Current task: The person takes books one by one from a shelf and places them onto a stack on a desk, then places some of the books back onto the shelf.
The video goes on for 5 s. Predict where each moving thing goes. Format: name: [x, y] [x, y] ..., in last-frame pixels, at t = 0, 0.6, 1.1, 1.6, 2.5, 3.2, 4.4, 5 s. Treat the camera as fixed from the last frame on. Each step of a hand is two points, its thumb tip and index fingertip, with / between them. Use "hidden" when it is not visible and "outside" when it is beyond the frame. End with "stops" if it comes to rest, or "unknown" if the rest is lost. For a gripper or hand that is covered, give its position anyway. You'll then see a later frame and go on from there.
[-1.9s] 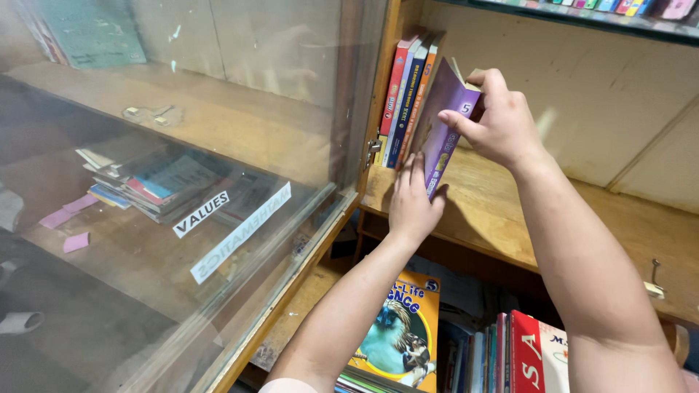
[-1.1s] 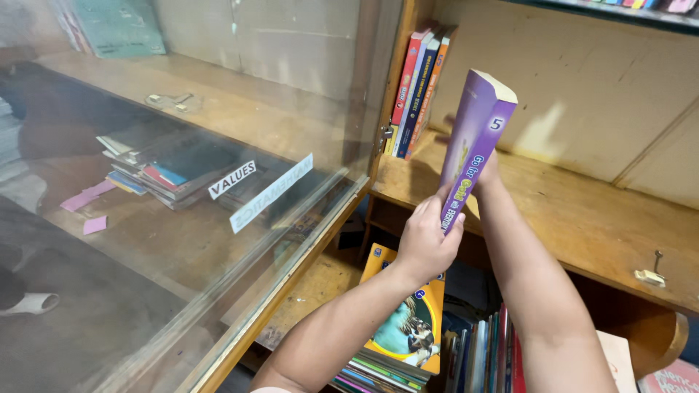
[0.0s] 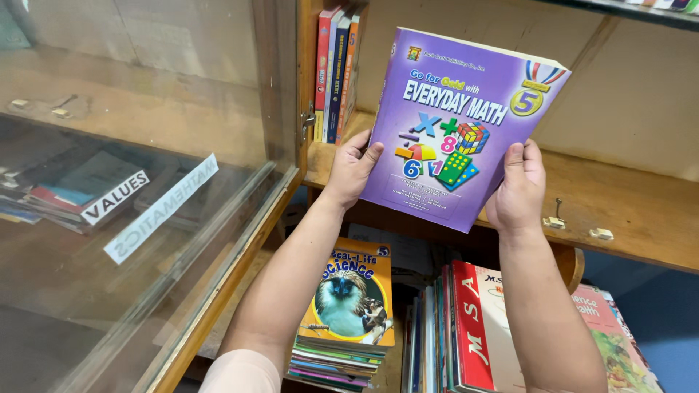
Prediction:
purple Everyday Math 5 book: [453, 131] [381, 239] [358, 295] [358, 287] [356, 297] [353, 288] stops
orange Reading book: [349, 71] [349, 71] [349, 71] [349, 71] [349, 71] [349, 71] [350, 92] [388, 93]
left hand: [389, 146]/[390, 128] [332, 257]/[332, 245] [314, 301]/[320, 308] [320, 292]/[305, 310] [318, 295]/[301, 309] [353, 233]/[343, 241] [363, 165]/[354, 155] [372, 156]/[360, 124]
right hand: [522, 143]/[510, 143] [430, 241]/[427, 243] [397, 285]/[397, 297] [392, 271]/[394, 283] [392, 284]/[406, 292] [402, 226]/[404, 232] [348, 48]/[360, 38] [384, 99]/[394, 71]

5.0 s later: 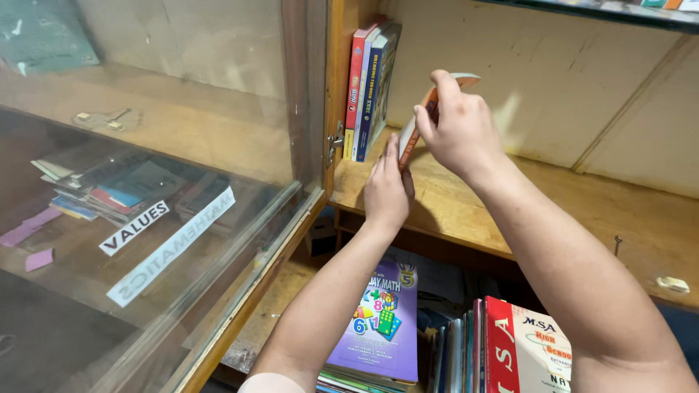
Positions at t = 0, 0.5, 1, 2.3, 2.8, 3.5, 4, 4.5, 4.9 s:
orange Reading book: [421, 120] [437, 124] [457, 142] [459, 149] [405, 270] [386, 309] [384, 308] [383, 304] [384, 314]
left hand: [405, 175]/[394, 141] [405, 178]/[405, 150] [408, 150]/[411, 145] [401, 161]/[407, 145] [338, 290]/[340, 264] [347, 310]/[342, 299] [342, 310]/[339, 291] [343, 311]/[336, 292] [370, 267]/[364, 251]
right hand: [421, 116]/[434, 86] [460, 109]/[475, 76] [519, 146]/[511, 134] [488, 193]/[492, 176] [453, 316]/[453, 285] [418, 324]/[417, 319] [420, 329]/[420, 327] [415, 330]/[435, 343] [423, 298]/[444, 302]

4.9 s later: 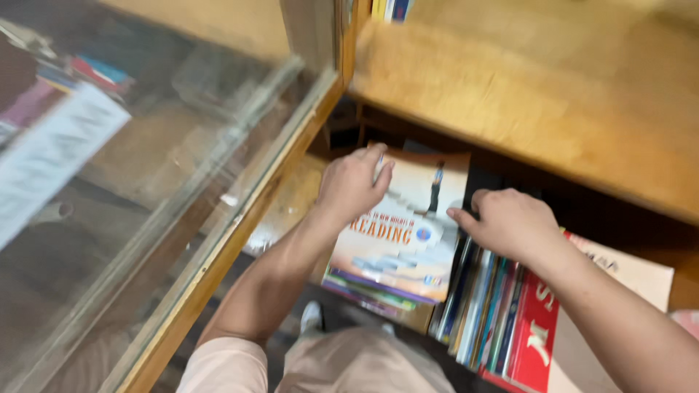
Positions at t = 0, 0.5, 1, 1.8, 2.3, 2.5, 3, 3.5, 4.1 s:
teal Breaking Through Science 2 book: outside outside outside outside outside outside outside outside [603, 7]
left hand: [392, 174]/[386, 153] [433, 96]/[434, 90] [415, 95]/[418, 82] [413, 71]/[403, 22] [447, 64]/[427, 9] [451, 78]/[430, 32] [439, 97]/[418, 53] [442, 0]/outside [482, 19]/outside
right hand: [455, 220]/[480, 223] [470, 27]/[492, 14] outside outside outside outside outside outside [622, 75]/[648, 47]

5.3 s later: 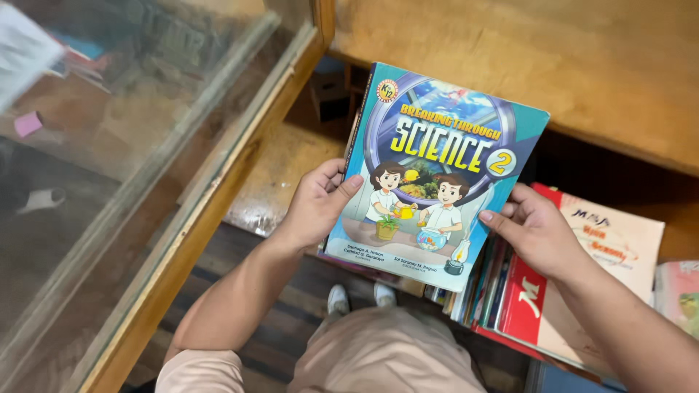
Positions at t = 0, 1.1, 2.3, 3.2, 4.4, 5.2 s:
teal Breaking Through Science 2 book: [431, 177] [401, 193] [401, 205] stops
left hand: [361, 184]/[365, 178] [360, 192]/[336, 203] [445, 40]/[435, 52] [416, 11]/[414, 20] [451, 25]/outside outside
right hand: [487, 222]/[482, 205] [443, 213]/[440, 215] outside/[471, 3] outside outside outside

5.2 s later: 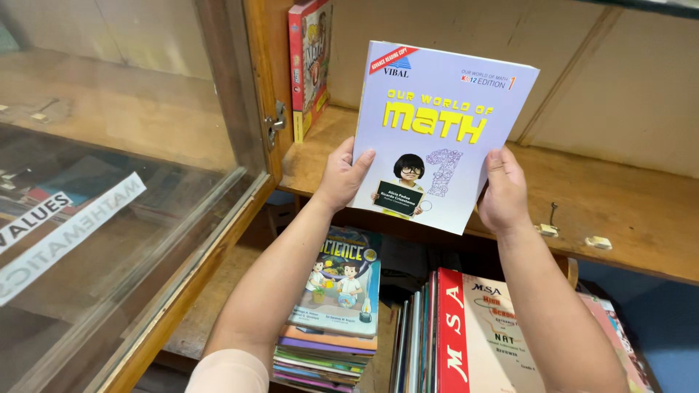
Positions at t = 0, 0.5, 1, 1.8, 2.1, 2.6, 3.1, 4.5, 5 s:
lavender Our World of Math 1 book: [435, 139] [385, 188] [334, 287] [338, 278] [336, 277] [330, 282] stops
red Spiral Math 2 book: [311, 66] [311, 66] [311, 66] [311, 66] [311, 66] [311, 66] [311, 66] [338, 74] [370, 98]
left hand: [379, 153]/[380, 152] [327, 216]/[327, 196] [287, 300]/[291, 285] [299, 280]/[291, 278] [297, 279]/[287, 280] [308, 245]/[301, 236] [342, 201]/[332, 183] [357, 154]/[325, 117] [342, 158]/[336, 125]
right hand: [494, 151]/[481, 148] [448, 208]/[442, 193] [384, 293]/[378, 287] [379, 276]/[379, 280] [378, 278]/[388, 282] [354, 241]/[369, 242] [311, 70]/[323, 69] [353, 41]/[365, 29] [402, 77]/[412, 44]

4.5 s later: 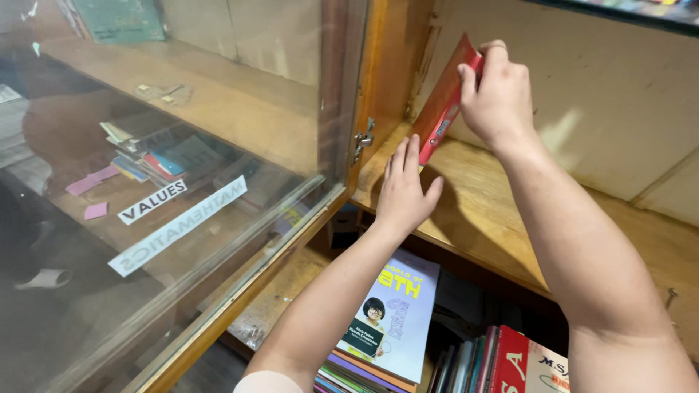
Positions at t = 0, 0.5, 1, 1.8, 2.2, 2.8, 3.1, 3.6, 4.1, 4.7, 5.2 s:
red Spiral Math 2 book: [444, 104] [475, 134] [484, 163] [498, 213] [437, 266] [384, 330] [388, 304] [389, 297] [391, 303] stops
left hand: [441, 185]/[416, 142] [428, 189]/[428, 154] [417, 203]/[429, 181] [422, 199]/[434, 188] [376, 246]/[387, 245] [334, 310]/[341, 315] [349, 277]/[350, 287] [349, 273]/[347, 268] [342, 269]/[344, 273] [365, 276]/[357, 265] [356, 283]/[357, 275]
right hand: [465, 71]/[482, 61] [513, 115]/[533, 82] [550, 186]/[519, 187] [578, 235]/[544, 257] [496, 285]/[484, 309] [436, 324]/[432, 346] [438, 322]/[429, 335] [431, 317]/[447, 349] [441, 323]/[443, 341] [430, 320]/[439, 338] [443, 313]/[446, 317]

